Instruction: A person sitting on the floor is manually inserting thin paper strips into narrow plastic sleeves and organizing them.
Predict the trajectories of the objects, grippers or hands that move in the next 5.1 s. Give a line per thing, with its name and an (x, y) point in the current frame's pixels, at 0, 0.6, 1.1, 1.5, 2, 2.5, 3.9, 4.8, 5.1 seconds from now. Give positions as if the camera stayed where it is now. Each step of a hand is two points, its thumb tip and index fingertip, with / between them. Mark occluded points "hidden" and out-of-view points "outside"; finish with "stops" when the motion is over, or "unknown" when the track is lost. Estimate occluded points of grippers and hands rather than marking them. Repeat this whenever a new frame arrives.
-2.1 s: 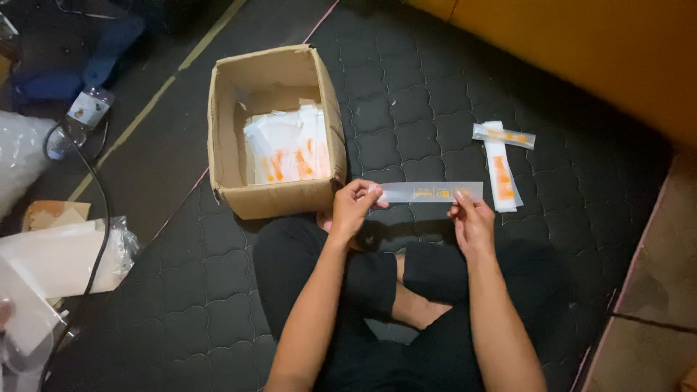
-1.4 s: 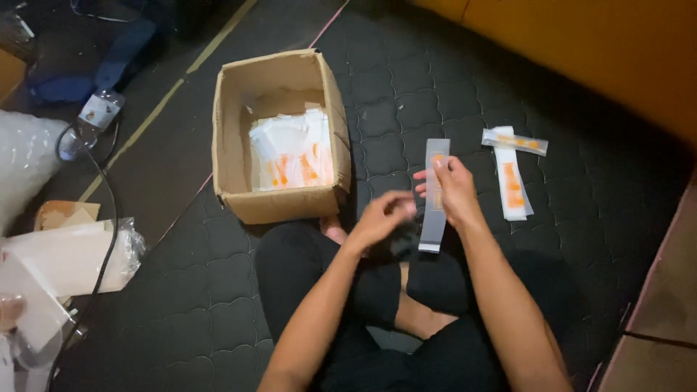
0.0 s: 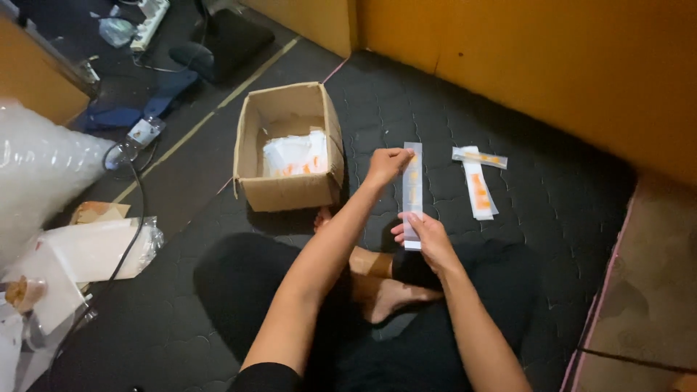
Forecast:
clear plastic sleeve with orange print: (413, 196) (419, 183) (412, 171) (397, 181) (396, 184) (405, 163) (408, 163) stops
left hand: (412, 152)/(411, 161) (420, 130)/(420, 141) (425, 117)/(425, 124) (410, 138)/(408, 145) (402, 146)/(402, 152) (365, 144)/(365, 147) (364, 158)/(366, 159) (366, 162)/(366, 163) (366, 164)/(367, 165)
right hand: (409, 215)/(399, 215) (410, 208)/(400, 210) (395, 196)/(387, 202) (380, 198)/(376, 205) (382, 199)/(379, 207) (437, 182)/(433, 186) (446, 166)/(447, 169) stops

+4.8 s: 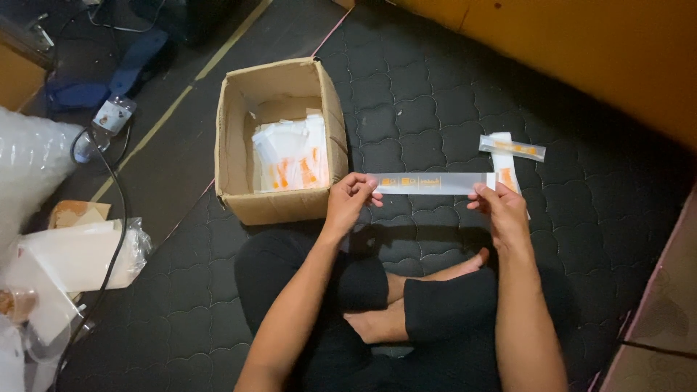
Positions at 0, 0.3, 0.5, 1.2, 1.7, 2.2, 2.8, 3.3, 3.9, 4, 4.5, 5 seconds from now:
clear plastic sleeve with orange print: (430, 184) (430, 184) (446, 192) (425, 200) (418, 181) (402, 165) (400, 177) (401, 186) (400, 186) (401, 184) (398, 191) (399, 193)
left hand: (375, 181)/(376, 181) (375, 183)/(377, 182) (399, 210)/(399, 200) (414, 190)/(416, 189) (411, 163)/(412, 170) (395, 149)/(397, 155) (395, 160)/(397, 161) (397, 153)/(399, 154) (390, 153)/(394, 158) (389, 152)/(394, 157) (403, 162)/(408, 158) (402, 154)/(410, 154)
right hand: (478, 186)/(476, 185) (478, 183)/(476, 184) (446, 188)/(447, 190) (420, 198)/(415, 204) (417, 208)/(414, 207) (403, 233)/(399, 232) (402, 229)/(401, 235) (402, 238)/(402, 243) (404, 235)/(408, 239) (409, 235)/(415, 233) (397, 244)/(402, 235) (406, 239)/(406, 232)

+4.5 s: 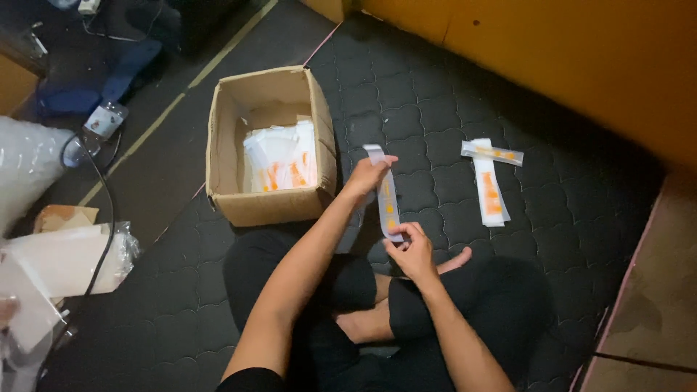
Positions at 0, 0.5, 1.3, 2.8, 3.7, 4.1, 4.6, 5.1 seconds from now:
clear plastic sleeve with orange print: (387, 192) (387, 192) (393, 191) (394, 187) (392, 198) (444, 193) (472, 182) (479, 182)
narrow folded plastic strip with orange print: (492, 152) (492, 152) (492, 152) (492, 152) (486, 148) (483, 149) (507, 143) (495, 157)
left hand: (391, 164)/(396, 161) (390, 156)/(398, 157) (396, 162)/(407, 162) (388, 180)/(395, 177) (392, 187)/(394, 187) (441, 184)/(442, 185) (465, 172)/(464, 172) (473, 177)/(469, 172)
right hand: (386, 241)/(391, 233) (395, 236)/(395, 230) (395, 221)/(382, 228) (394, 232)/(382, 237) (487, 158)/(483, 148) (484, 159)/(483, 153) (504, 149)/(511, 145) (489, 168)/(494, 174)

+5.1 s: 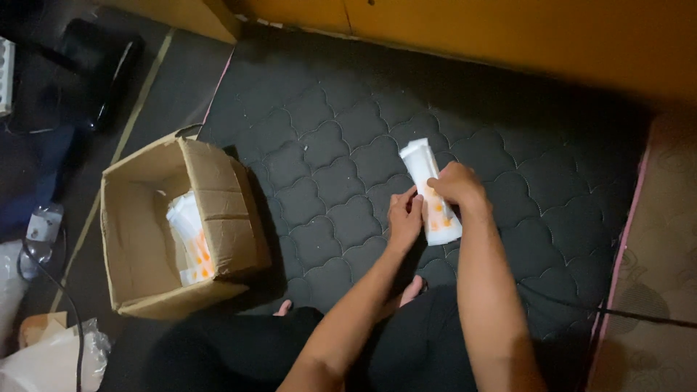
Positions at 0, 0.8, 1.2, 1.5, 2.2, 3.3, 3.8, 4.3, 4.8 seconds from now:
clear plastic sleeve with orange print: hidden hidden hidden hidden hidden (181, 213) (255, 283) (302, 284) (300, 281)
narrow folded plastic strip with orange print: (433, 171) (439, 166) (431, 166) (429, 166) (389, 191) stops
left hand: (418, 195)/(415, 187) (433, 203)/(411, 170) (434, 207)/(414, 181) (436, 219)/(414, 195) (165, 208)/(169, 202) (151, 212)/(182, 206) (250, 264)/(263, 270) (300, 245)/(306, 249) (292, 247)/(295, 244)
right hand: (428, 187)/(440, 186) (434, 176)/(443, 171) (437, 172)/(437, 161) (434, 171)/(436, 156) (163, 230)/(150, 224) (165, 222)/(178, 222) (260, 306)/(274, 314) (286, 325)/(294, 328) (301, 334)/(304, 329)

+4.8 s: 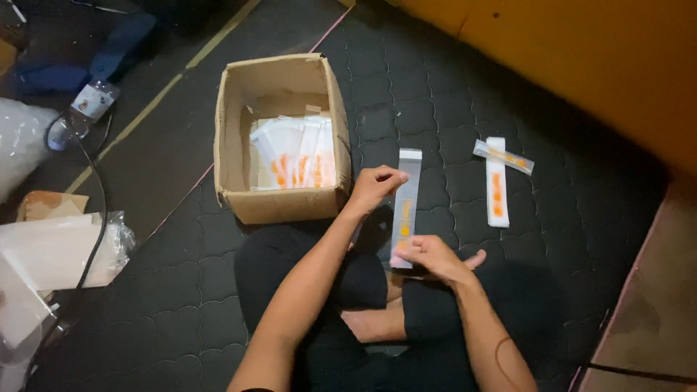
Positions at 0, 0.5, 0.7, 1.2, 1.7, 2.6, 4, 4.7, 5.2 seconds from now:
clear plastic sleeve with orange print: (406, 208) (406, 212) (405, 212) (417, 194) (431, 197) (434, 197) (450, 209) (419, 217) (405, 220)
left hand: (408, 178)/(407, 177) (408, 183)/(409, 182) (407, 184)/(408, 181) (389, 176)/(391, 175) (389, 195)/(392, 199) (394, 198)/(396, 200) (434, 259)/(432, 256) (417, 182)/(419, 184) (405, 174)/(405, 174)
right hand: (396, 252)/(395, 250) (394, 257)/(393, 255) (393, 256)/(392, 254) (452, 226)/(450, 227) (476, 200)/(476, 203) (477, 195)/(478, 199) (450, 195)/(448, 198) (413, 214)/(414, 214) (395, 244)/(395, 240)

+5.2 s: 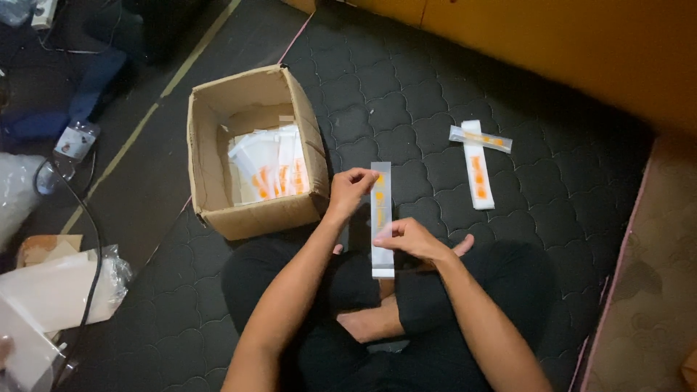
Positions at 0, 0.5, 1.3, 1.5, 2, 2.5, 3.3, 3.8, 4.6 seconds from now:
clear plastic sleeve with orange print: (382, 220) (383, 221) (380, 218) (380, 218) (387, 198) (408, 193) (427, 200) (403, 188) (402, 188)
left hand: (376, 174)/(377, 174) (375, 176)/(377, 176) (368, 175)/(371, 175) (369, 175)/(371, 174) (358, 165)/(360, 166) (359, 199)/(358, 199) (378, 210)/(377, 211) (356, 198)/(356, 200) (355, 199)/(355, 199)
right hand: (374, 245)/(374, 240) (377, 244)/(376, 240) (375, 243)/(373, 235) (375, 242)/(375, 235) (399, 224)/(398, 221) (446, 186)/(451, 183) (388, 209)/(393, 210) (444, 183)/(443, 185) (441, 183)/(442, 186)

